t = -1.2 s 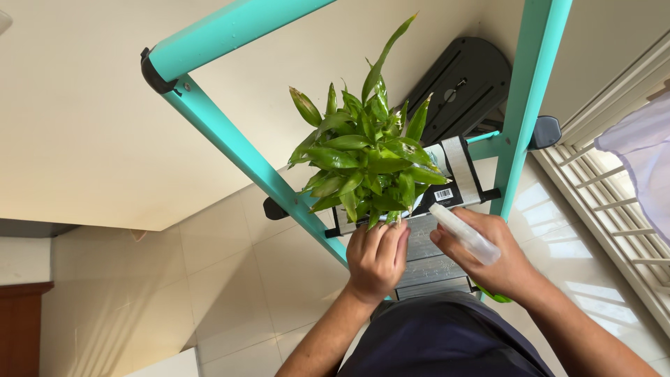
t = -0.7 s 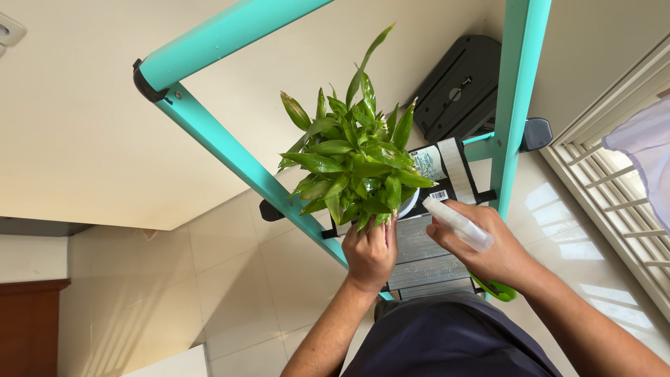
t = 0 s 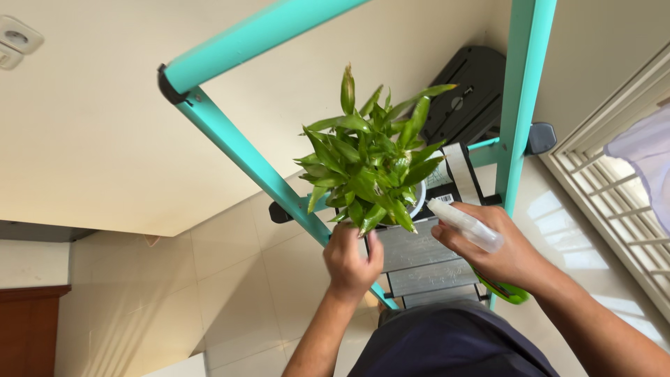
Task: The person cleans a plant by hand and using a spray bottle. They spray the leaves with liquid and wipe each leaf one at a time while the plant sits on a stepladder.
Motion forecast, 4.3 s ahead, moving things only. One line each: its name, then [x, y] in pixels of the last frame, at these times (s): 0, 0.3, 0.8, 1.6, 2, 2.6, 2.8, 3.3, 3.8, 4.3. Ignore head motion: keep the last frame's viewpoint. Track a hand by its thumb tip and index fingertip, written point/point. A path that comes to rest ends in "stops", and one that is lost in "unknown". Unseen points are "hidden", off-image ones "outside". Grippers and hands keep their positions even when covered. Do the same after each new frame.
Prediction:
green spray bottle: [488, 258] [500, 254] [538, 244] [553, 198] [516, 189] [447, 268] [428, 285] [424, 298] [478, 252] [499, 223]
left hand: [372, 231]/[363, 220] [346, 222]/[317, 181] [300, 71]/[378, 70] [341, 33]/[388, 15] [347, 38]/[394, 36] [315, 87]/[360, 72] [311, 107]/[355, 92] [308, 143]/[348, 125] [284, 126]/[329, 99] [502, 86]/[432, 123]
right hand: [436, 234]/[446, 238] [460, 230]/[455, 228] [479, 187]/[476, 184] [421, 116]/[464, 135] [386, 104]/[431, 123] [379, 251]/[401, 235] [367, 273]/[390, 243] [384, 287]/[392, 271] [456, 229]/[455, 230] [496, 176]/[483, 184]

